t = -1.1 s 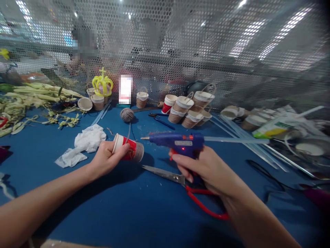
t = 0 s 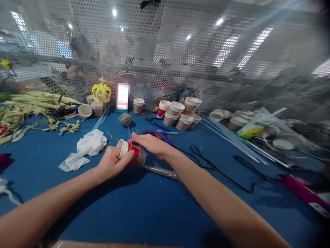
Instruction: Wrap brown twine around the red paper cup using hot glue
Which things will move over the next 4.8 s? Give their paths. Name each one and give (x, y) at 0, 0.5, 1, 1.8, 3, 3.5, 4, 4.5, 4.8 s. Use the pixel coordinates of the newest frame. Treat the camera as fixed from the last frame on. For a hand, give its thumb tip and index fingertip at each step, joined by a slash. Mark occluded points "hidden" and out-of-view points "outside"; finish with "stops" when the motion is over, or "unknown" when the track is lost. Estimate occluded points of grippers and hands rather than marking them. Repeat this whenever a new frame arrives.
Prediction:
red paper cup partly wrapped in twine: (131, 153) (135, 156) (137, 160) (139, 162) (137, 162) (134, 151) (134, 150) (133, 151) (132, 153)
strand of brown twine: (130, 137) (147, 139) (149, 141) (147, 141) (135, 144) (130, 138) (124, 134) stops
left hand: (133, 152)/(121, 165) (137, 152)/(135, 158) (138, 155)/(135, 162) (138, 162)/(134, 172) (134, 161)/(131, 171) (133, 149)/(136, 152) (132, 142)/(137, 148) (134, 146)/(136, 153) (137, 148)/(135, 151)
right hand: (132, 135)/(132, 144) (144, 130)/(145, 133) (146, 128)/(148, 132) (143, 133)/(146, 139) (137, 146)/(139, 150) (147, 130)/(148, 143) (143, 156)/(152, 160) (142, 156)/(151, 162) (139, 162)/(147, 168)

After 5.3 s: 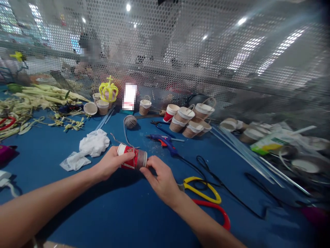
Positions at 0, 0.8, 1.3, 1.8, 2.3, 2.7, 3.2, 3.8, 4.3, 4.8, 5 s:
red paper cup partly wrapped in twine: (133, 157) (129, 150) (127, 153) (123, 152) (122, 150) (122, 151) (122, 150) (123, 150) (125, 151) stops
blue hot glue gun: (165, 141) (165, 141) (165, 135) (161, 145) (155, 159) (155, 163) (154, 166) (156, 162) (158, 158) (159, 158) (160, 156)
left hand: (136, 153)/(135, 157) (132, 149)/(130, 154) (129, 146)/(127, 152) (126, 144)/(124, 150) (125, 143)/(123, 148) (125, 143)/(123, 148) (125, 143)/(122, 149) (126, 144)/(124, 150) (129, 147)/(127, 153) (129, 147)/(129, 155) (130, 148)/(127, 156)
right hand: (141, 168)/(145, 173) (170, 137)/(170, 137) (166, 142)/(166, 140) unknown

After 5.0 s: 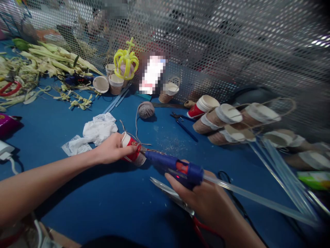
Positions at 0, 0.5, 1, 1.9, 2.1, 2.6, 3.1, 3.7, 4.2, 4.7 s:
red paper cup partly wrapped in twine: (133, 149) (133, 149) (134, 150) (134, 148) (134, 149) (135, 150) (134, 150) (135, 150) (139, 154) (146, 163)
blue hot glue gun: (177, 168) (177, 168) (177, 167) (167, 179) (172, 175) (176, 163) (178, 166) (199, 144) (186, 137) (187, 143)
strand of brown twine: (137, 129) (137, 129) (137, 129) (137, 129) (137, 129) (137, 129) (137, 129) (137, 129) (137, 129) (148, 142)
left hand: (139, 148)/(134, 156) (139, 149)/(135, 157) (139, 149)/(135, 157) (138, 147)/(132, 155) (139, 148)/(132, 155) (137, 151)/(132, 156) (138, 151)/(133, 157) (138, 150)/(132, 155) (140, 158)/(131, 165) (147, 170)/(134, 177)
right hand: (174, 171)/(167, 179) (176, 174)/(166, 178) (177, 173)/(164, 176) (165, 182)/(169, 191) (166, 180)/(170, 186) (178, 174)/(165, 171) (173, 174)/(166, 174) (189, 152)/(188, 150) (182, 137)/(183, 146) (166, 145)/(155, 156)

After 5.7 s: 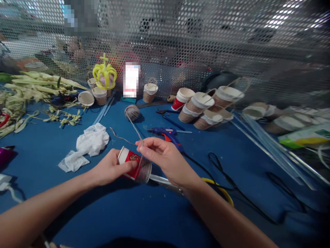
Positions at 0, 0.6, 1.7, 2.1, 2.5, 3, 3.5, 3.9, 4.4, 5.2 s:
red paper cup partly wrapped in twine: (135, 166) (132, 165) (136, 170) (136, 169) (135, 170) (134, 170) (125, 151) (125, 151) (125, 150) (127, 145)
strand of brown twine: (141, 141) (145, 139) (141, 145) (144, 145) (140, 148) (139, 149) (128, 130) stops
left hand: (137, 163)/(128, 169) (135, 157)/(129, 164) (139, 170)/(131, 177) (138, 169)/(131, 178) (137, 172)/(128, 181) (136, 172)/(126, 181) (128, 141)/(128, 146) (126, 140)/(128, 144) (128, 141)/(129, 145) (135, 149)/(130, 148)
right hand: (140, 148)/(142, 152) (145, 147)/(146, 151) (141, 147)/(143, 153) (143, 146)/(144, 151) (140, 151)/(141, 157) (139, 152)/(141, 157) (143, 140)/(142, 145) (133, 155)/(136, 149) (135, 154)/(138, 149) (141, 152)/(146, 158)

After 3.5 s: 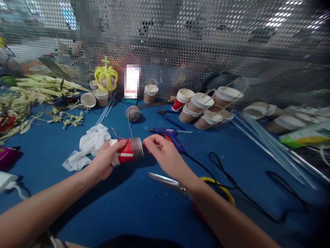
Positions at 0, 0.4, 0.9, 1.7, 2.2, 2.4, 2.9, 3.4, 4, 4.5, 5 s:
blue hot glue gun: (170, 134) (170, 134) (170, 134) (170, 134) (168, 132) (168, 132) (169, 134) (168, 152) (163, 159) (162, 161) (162, 162)
left hand: (129, 140)/(130, 145) (127, 139)/(130, 143) (130, 141)/(131, 144) (137, 148)/(131, 147) (139, 150)/(134, 152) (138, 151)/(133, 153) (132, 149)/(131, 153) (131, 146)/(129, 152) stops
right hand: (144, 140)/(144, 145) (135, 154)/(138, 148) (137, 153)/(139, 149) (142, 150)/(148, 156) (173, 133)/(175, 135) (170, 135)/(173, 139) (171, 135)/(174, 138) (161, 160)/(162, 161) (160, 166)/(160, 167) (160, 167)/(159, 169) (160, 169)/(159, 170)

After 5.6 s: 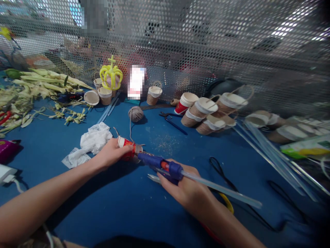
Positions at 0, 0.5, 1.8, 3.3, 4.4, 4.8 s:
left hand: (134, 147)/(132, 153) (133, 147)/(129, 152) (135, 149)/(133, 155) (135, 152)/(135, 158) (135, 153)/(136, 158) (134, 152)/(132, 158)

